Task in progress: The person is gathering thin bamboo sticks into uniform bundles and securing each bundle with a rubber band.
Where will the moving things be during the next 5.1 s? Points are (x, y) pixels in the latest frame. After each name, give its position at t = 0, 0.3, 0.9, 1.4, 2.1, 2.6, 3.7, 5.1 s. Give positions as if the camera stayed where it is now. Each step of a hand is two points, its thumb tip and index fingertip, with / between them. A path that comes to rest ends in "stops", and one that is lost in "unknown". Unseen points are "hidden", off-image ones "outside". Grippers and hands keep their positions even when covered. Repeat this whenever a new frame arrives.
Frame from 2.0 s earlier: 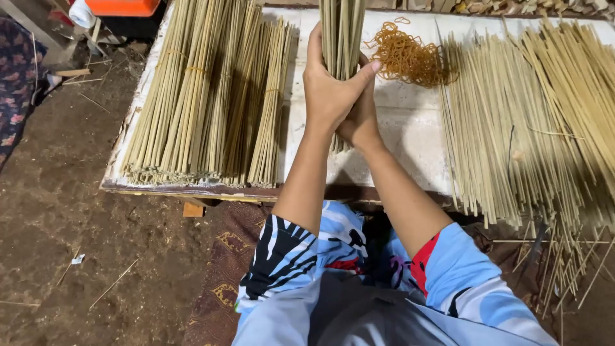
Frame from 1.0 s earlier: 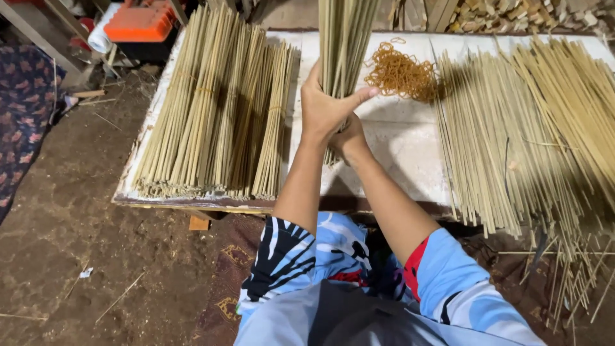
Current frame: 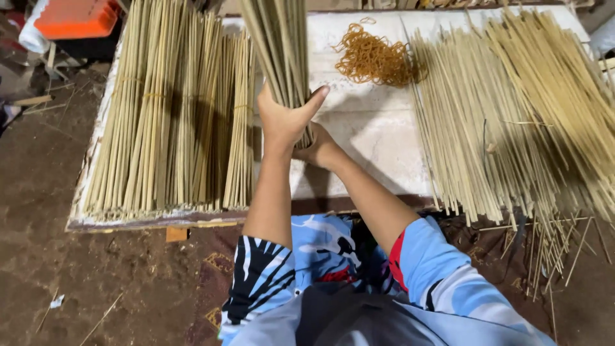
bundle of bamboo sticks: (288, 79) (285, 79) (291, 72) (142, 148) (161, 200) (175, 195) (161, 208) (151, 215)
orange rubber band: hidden hidden (397, 75) (374, 127) (380, 140) (334, 132) (393, 147) (326, 173)
left hand: (322, 90)/(296, 82) (314, 96)/(295, 95) (322, 86)/(301, 83) (180, 121)/(173, 128) (148, 176)/(166, 189) (176, 175)/(187, 177) (145, 185)/(158, 195) (154, 183)/(174, 204)
right hand: (286, 155)/(287, 132) (366, 113)/(358, 86) (389, 74)/(393, 71) (375, 114)/(380, 110) (370, 145)/(368, 97) (357, 156)/(307, 104) (397, 157)/(390, 116) (303, 200)/(311, 161)

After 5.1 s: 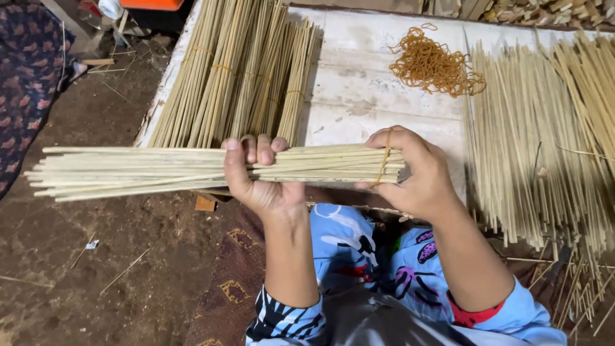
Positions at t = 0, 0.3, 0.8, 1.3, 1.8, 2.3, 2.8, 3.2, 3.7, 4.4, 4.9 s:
bundle of bamboo sticks: (221, 168) (218, 174) (241, 178) (258, 193) (246, 193) (201, 231) (209, 231) (227, 237) (236, 192) (324, 111) (246, 102)
orange rubber band: (384, 159) (383, 160) (383, 182) (392, 216) (378, 195) (398, 209) (399, 210) (375, 206) (371, 223) hidden hidden
left hand: (226, 141)/(240, 163) (224, 151)/(225, 162) (207, 165)/(210, 167) (196, 178)/(200, 171) (183, 186)/(187, 181) (159, 238)/(152, 227) (185, 248)/(169, 233) (239, 238)/(218, 230) (277, 207)/(264, 193) (375, 160)/(364, 152) (292, 85)/(249, 48)
right hand: (356, 181)/(372, 145) (353, 187)/(370, 146) (400, 150)/(386, 154) (436, 210)/(434, 74) (475, 182)/(397, 83) (414, 244)/(584, 164) (393, 233)/(557, 157) (371, 227)/(388, 134) (366, 263)/(351, 187) (346, 227)/(349, 209) (369, 193)/(377, 162)

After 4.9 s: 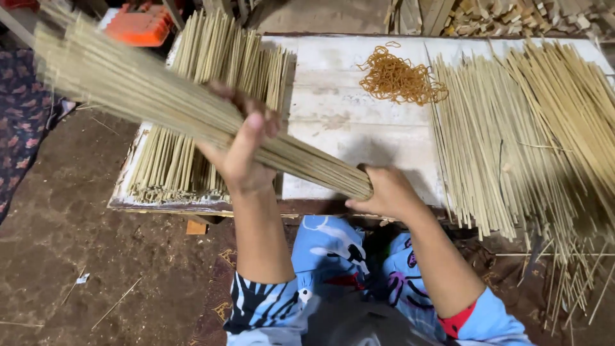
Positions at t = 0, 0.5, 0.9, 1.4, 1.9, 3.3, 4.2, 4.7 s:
bundle of bamboo sticks: (226, 130) (241, 172) (282, 178) (321, 168) (379, 182) (297, 165) (258, 151) (332, 127)
orange rubber band: hidden hidden (403, 178) (431, 158) (473, 191) (386, 174) (358, 193) hidden
left hand: (260, 114)/(220, 86) (205, 167)/(182, 155) (244, 168)/(224, 160) (244, 161)/(234, 159) (298, 156)/(290, 160) (285, 142)/(261, 141) (272, 139)/(219, 107) (362, 114)/(334, 86)
right hand: (352, 205)/(357, 175) (381, 178)/(374, 145) (322, 185)/(318, 159) (495, 170)/(455, 134) (341, 187)/(338, 163) (408, 219)/(446, 154) (360, 219)/(364, 182) (342, 196)/(343, 168)

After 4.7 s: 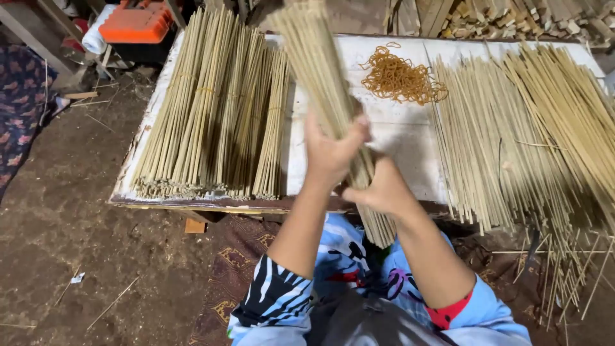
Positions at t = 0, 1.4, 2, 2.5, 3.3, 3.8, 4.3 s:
bundle of bamboo sticks: (338, 125) (298, 139) (302, 141) (312, 133) (364, 141) (355, 137) (260, 98)
orange rubber band: hidden (339, 156) (337, 163) (339, 158) (372, 170) (354, 130) (261, 90)
left hand: (371, 112)/(342, 83) (292, 116)/(303, 116) (323, 140)/(323, 130) (330, 126)/(334, 120) (374, 113)/(359, 108) (348, 176)/(345, 155) (249, 132)/(254, 110)
right hand: (346, 194)/(346, 167) (406, 203)/(406, 171) (388, 242)/(383, 197) (379, 240)/(376, 226) (382, 241)/(393, 179) (348, 171)/(369, 145) (259, 125)/(268, 97)

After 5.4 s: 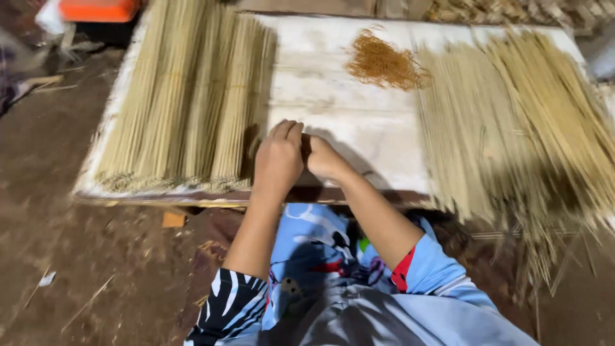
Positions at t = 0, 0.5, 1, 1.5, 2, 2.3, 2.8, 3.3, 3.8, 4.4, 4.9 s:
pair of thin bamboo sticks: hidden hidden hidden hidden hidden hidden hidden (590, 128) (572, 119) (406, 88) (325, 98)
thin dark strip: (498, 154) (498, 154) (498, 154) (498, 154) (498, 170) (507, 168) (490, 173) (517, 158) (493, 153) stops
left hand: (296, 141)/(301, 124) (464, 202)/(454, 162) (489, 192)/(455, 152) (493, 196)/(465, 147) (493, 188)/(462, 146) (492, 185)/(464, 145) (485, 184)/(464, 146) (488, 184)/(477, 149) (483, 173)/(477, 152) (384, 145)/(390, 127) (332, 151)/(324, 136)
right hand: (303, 161)/(290, 152) (508, 184)/(531, 179) (505, 199)/(522, 188) (496, 201)/(514, 191) (523, 188)/(523, 194) (527, 187)/(520, 196) (497, 188)/(509, 187) (563, 146)/(566, 146) (525, 133)/(534, 126) (392, 155)/(391, 146) (335, 156)/(331, 135)

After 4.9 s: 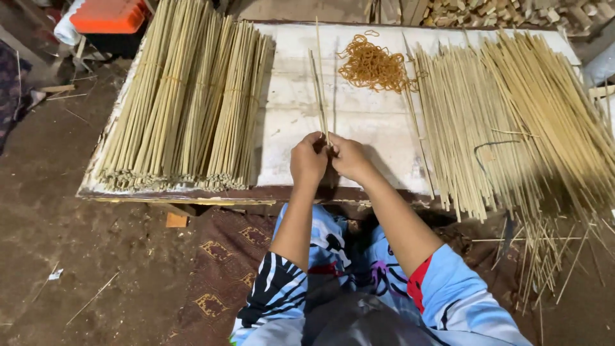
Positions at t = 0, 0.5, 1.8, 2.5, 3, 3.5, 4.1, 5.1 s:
pair of thin bamboo sticks: (320, 101) (323, 110) (325, 115) stops
pair of thin bamboo sticks: hidden hidden hidden hidden hidden hidden (579, 113) (526, 109)
thin dark strip: (478, 147) (478, 147) (478, 147) (478, 147) (501, 142) (501, 143) (501, 142) hidden
left hand: (326, 150)/(319, 136) (328, 146)/(325, 135) (328, 154)/(324, 135) (360, 150)/(360, 133) (474, 167)/(482, 155) (471, 170)/(476, 161) (470, 171)/(482, 145) (491, 163)/(504, 142)
right hand: (331, 157)/(327, 136) (335, 159)/(325, 138) (337, 154)/(329, 138) (365, 160)/(363, 139) (479, 169)/(487, 161) (496, 167)/(497, 159) (539, 139)/(545, 132) (495, 156)/(508, 144)

